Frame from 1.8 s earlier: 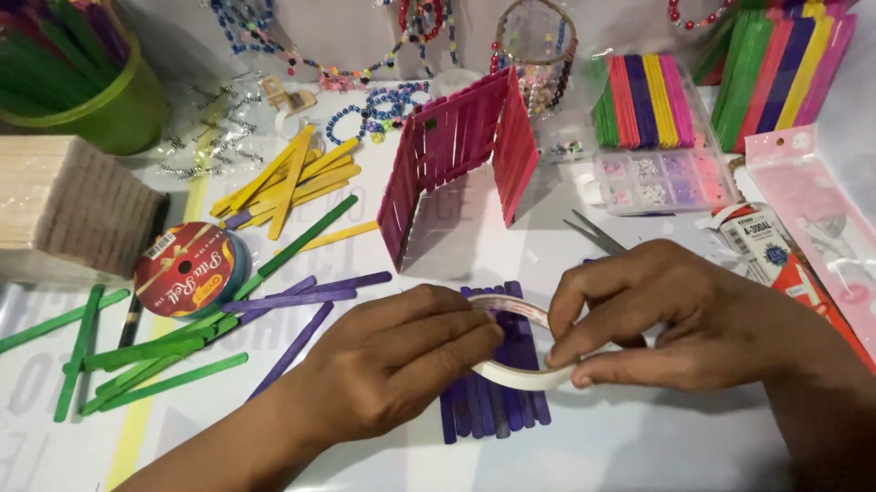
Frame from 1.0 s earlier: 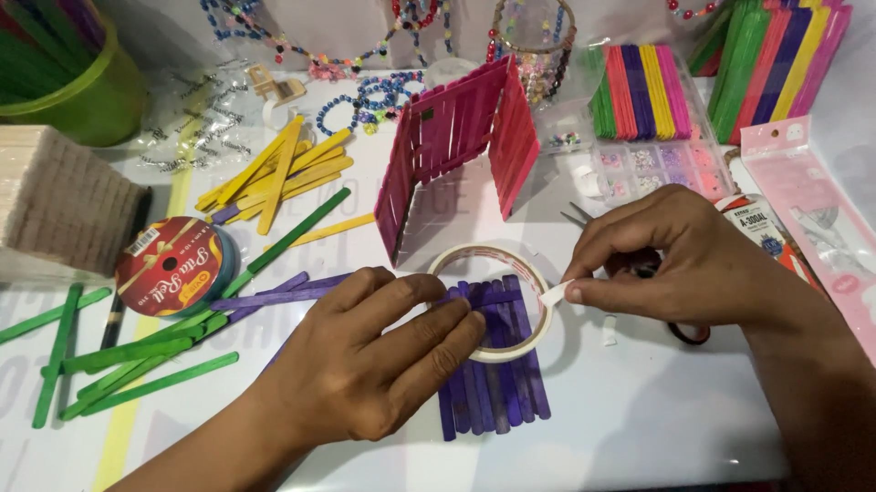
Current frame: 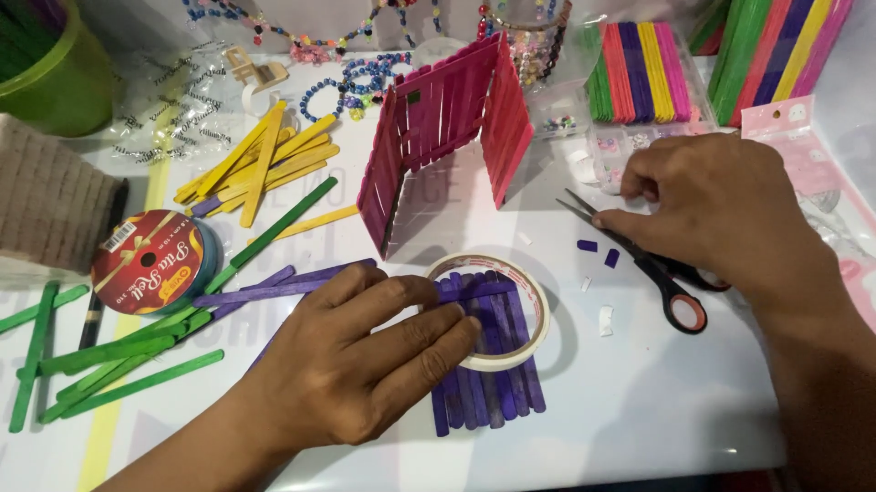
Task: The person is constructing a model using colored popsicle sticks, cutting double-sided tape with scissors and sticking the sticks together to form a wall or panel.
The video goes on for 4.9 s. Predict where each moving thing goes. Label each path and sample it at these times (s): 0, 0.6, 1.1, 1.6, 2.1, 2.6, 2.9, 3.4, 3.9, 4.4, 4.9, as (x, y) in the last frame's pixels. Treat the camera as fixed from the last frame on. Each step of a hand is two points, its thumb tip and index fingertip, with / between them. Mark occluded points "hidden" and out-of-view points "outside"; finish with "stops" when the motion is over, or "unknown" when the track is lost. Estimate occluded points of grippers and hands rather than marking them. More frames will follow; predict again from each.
white double-sided tape roll: (486, 310) (512, 336) (518, 339) (508, 331) (515, 342) (514, 350) (509, 330) (497, 337) (513, 367) (504, 339) (512, 357)
left hand: (446, 344)/(468, 323) (449, 364)/(475, 337) (474, 392)/(481, 367) (462, 384)/(487, 351) (460, 388)/(484, 366) (463, 395)/(492, 380) (473, 423)/(495, 357) (482, 425)/(507, 357) (479, 410)/(509, 380) (472, 383)/(493, 372) (468, 367)/(483, 368)
right hand: (605, 220)/(635, 197) (545, 386)/(513, 350) (547, 397)/(522, 335) (540, 397)/(528, 339) (569, 400)/(542, 345) (561, 418)/(535, 360) (538, 389)/(529, 349) (528, 393)/(521, 358) (539, 414)/(523, 371) (548, 360)/(526, 344) (527, 401)/(526, 346)

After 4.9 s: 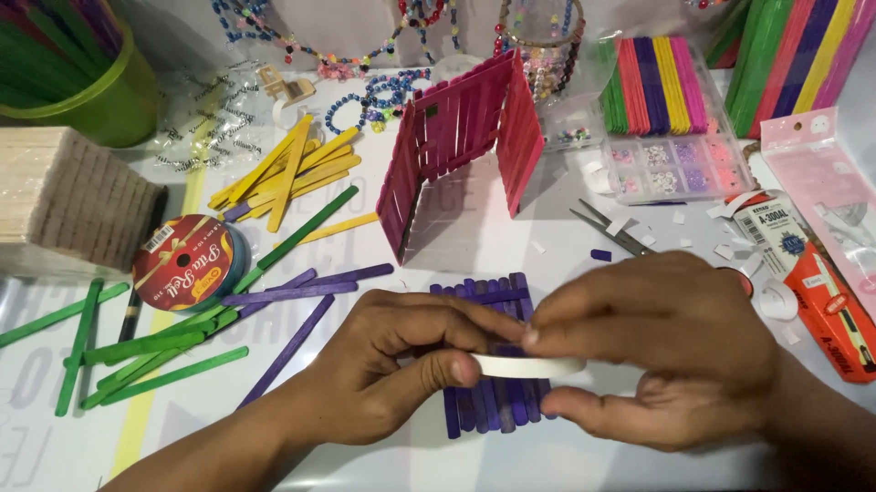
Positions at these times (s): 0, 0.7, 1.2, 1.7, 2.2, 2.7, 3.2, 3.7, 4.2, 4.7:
left hand: (479, 365)/(495, 368) (482, 390)/(497, 406) (484, 384)/(498, 387) (489, 371)/(506, 377) (485, 371)/(499, 373) (476, 366)/(494, 374) (482, 358)/(501, 366) (482, 362)/(503, 364) (481, 364)/(507, 365) (493, 373)/(510, 380)
right hand: (537, 402)/(537, 348) (535, 394)/(541, 375) (547, 393)/(521, 378) (527, 395)/(494, 362) (521, 373)/(484, 372) (524, 387)/(482, 372) (518, 378)/(488, 352) (528, 367)/(526, 325) (549, 377)/(543, 350) (557, 402)/(557, 384)

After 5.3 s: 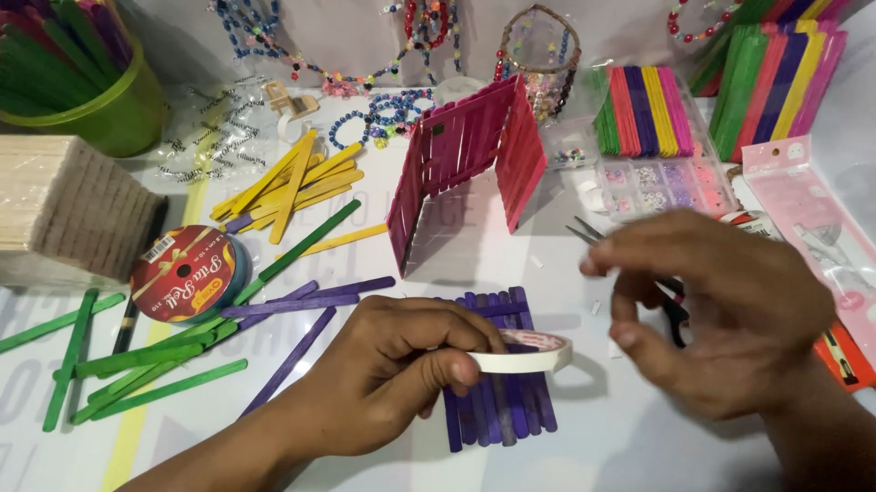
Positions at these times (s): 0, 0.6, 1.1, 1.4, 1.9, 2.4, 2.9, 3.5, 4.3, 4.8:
white double-sided tape roll: (512, 351) (541, 326) (534, 329) (573, 326) (609, 326) (654, 286) (649, 314) (624, 356) (622, 365) (620, 363)
trimmed purple popsicle stick: (486, 309) (486, 309) (486, 309) (486, 309) (486, 309) (486, 309) (505, 295) (529, 330) (532, 353) (535, 353)
left hand: (478, 361)/(491, 373) (519, 405)/(495, 323) (521, 360)/(505, 351) (522, 361)/(511, 352) (516, 360)/(500, 316) (422, 324)/(428, 333) (468, 313)/(467, 308) (513, 347)/(528, 327) (519, 359)/(538, 341) (527, 369)/(542, 344)
right hand: (603, 322)/(595, 261) (541, 396)/(549, 366) (534, 374)/(539, 320) (546, 373)/(530, 333) (561, 328)/(568, 323) (596, 265)/(602, 269) (578, 305)/(591, 301) (547, 353)/(556, 349) (543, 366)/(560, 376) (541, 355)/(561, 369)

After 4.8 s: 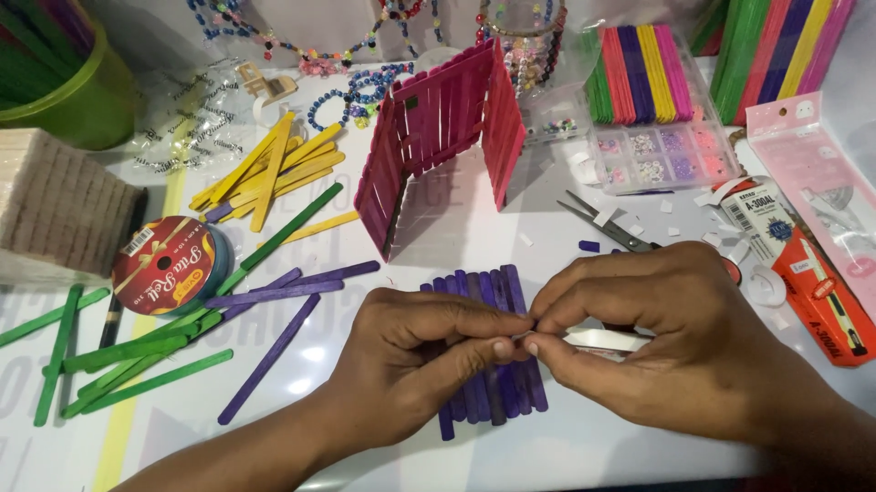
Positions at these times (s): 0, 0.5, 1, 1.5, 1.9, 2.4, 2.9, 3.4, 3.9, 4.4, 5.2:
white double-sided tape roll: (604, 340) (597, 341) (592, 336) (597, 328) (600, 323) (622, 297) (663, 282) (657, 264) (661, 266) (662, 260) (652, 268)
trimmed purple popsicle stick: (515, 332) (525, 318) (528, 304) (520, 281) (526, 254) (515, 253) (503, 252) (512, 261) (512, 267) (514, 285) (540, 279)
left hand: (508, 349)/(525, 323) (501, 350)/(514, 328) (495, 343)/(504, 317) (476, 316)/(468, 306) (453, 297)/(448, 293) (449, 289)/(445, 279) (441, 282)/(435, 273) (452, 292)/(441, 281) (456, 299)/(442, 283) (454, 311)/(457, 301) (535, 292)/(540, 312)
right hand: (522, 334)/(542, 348) (519, 322)/(548, 333) (520, 324)/(542, 322) (526, 338)/(523, 300) (548, 316)/(573, 292) (561, 324)/(556, 298) (571, 279)/(586, 278) (570, 253)/(580, 244) (571, 249)/(583, 240) (573, 271)/(575, 261) (571, 278)/(578, 279)

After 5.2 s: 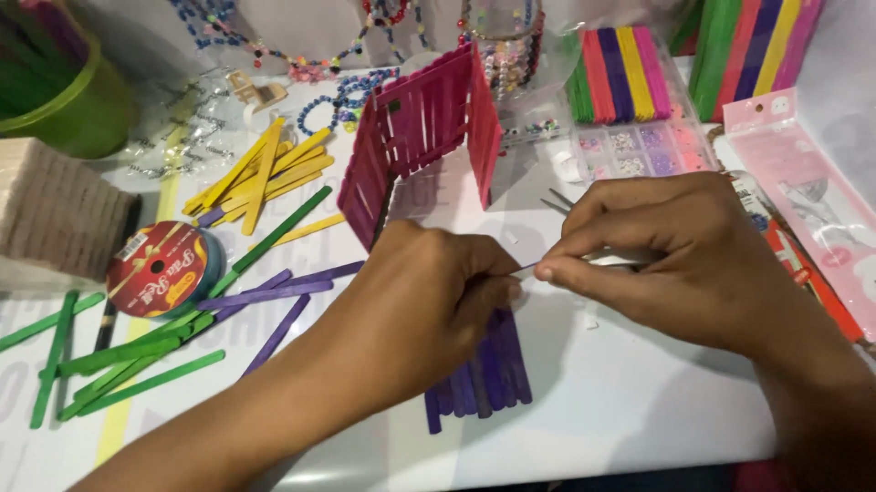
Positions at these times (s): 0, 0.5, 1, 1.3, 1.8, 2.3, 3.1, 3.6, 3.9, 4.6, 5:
white double-sided tape roll: (616, 260) (606, 282) (595, 281) (595, 295) (635, 293) (574, 233) (547, 271) (552, 268) (551, 270) (537, 277) (546, 273)
black and red scissors: (563, 204) (563, 204) (563, 204) (563, 204) (563, 204) (563, 204) (563, 204) (639, 245) (681, 269) (698, 295) (704, 333)
trimmed purple popsicle stick: (512, 273) (507, 279) (506, 296) (511, 301) (504, 318) (513, 312) (518, 340) (517, 333) (520, 330) (520, 315) (526, 319)
left hand: (508, 286)/(514, 305) (498, 291)/(485, 323) (493, 304)/(464, 339) (514, 307)/(524, 318) (521, 324)/(509, 355) (535, 311)/(546, 279) (563, 360)/(592, 289) (562, 352)/(597, 272) (563, 350)/(597, 255) (561, 338)/(586, 203) (562, 345)/(588, 203)
right hand: (541, 272)/(548, 272) (538, 277)/(546, 279) (524, 287)/(530, 290) (532, 300)/(547, 298) (573, 291)/(557, 231) (569, 255)/(561, 219) (670, 257)/(672, 225) (691, 288)/(704, 283) (738, 305)/(710, 263) (740, 366)/(682, 316) (794, 429)/(699, 360)

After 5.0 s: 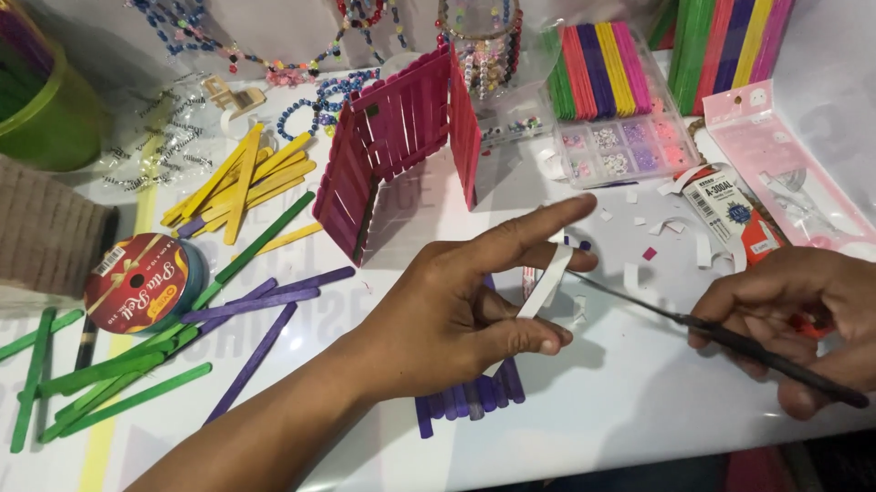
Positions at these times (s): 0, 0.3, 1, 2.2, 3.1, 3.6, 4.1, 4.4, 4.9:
white double-sided tape roll: (541, 273) (547, 268) (547, 271) (540, 253) hidden hidden (618, 166) stops
black and red scissors: (698, 325) (686, 329) (676, 329) (639, 226) (614, 240) stops
trimmed purple popsicle stick: (523, 320) (529, 327) (527, 329) (518, 323) (485, 292) (481, 248) (512, 279) (515, 267) (492, 272)
left hand: (560, 344)/(581, 202) (563, 356)/(590, 242) (567, 357)/(592, 274) (562, 350)/(588, 253) (531, 307)/(474, 129) (477, 261)/(474, 280) (475, 291)/(482, 312) (463, 289)/(474, 310) (450, 284)/(465, 308)
right hand: (789, 416)/(693, 350) (748, 416)/(675, 334) (718, 387)/(667, 340) (681, 272)/(705, 239) (550, 278)/(519, 230) (529, 235)/(534, 238) (494, 284)/(504, 287) (575, 248)/(574, 248) (535, 272)/(546, 271)

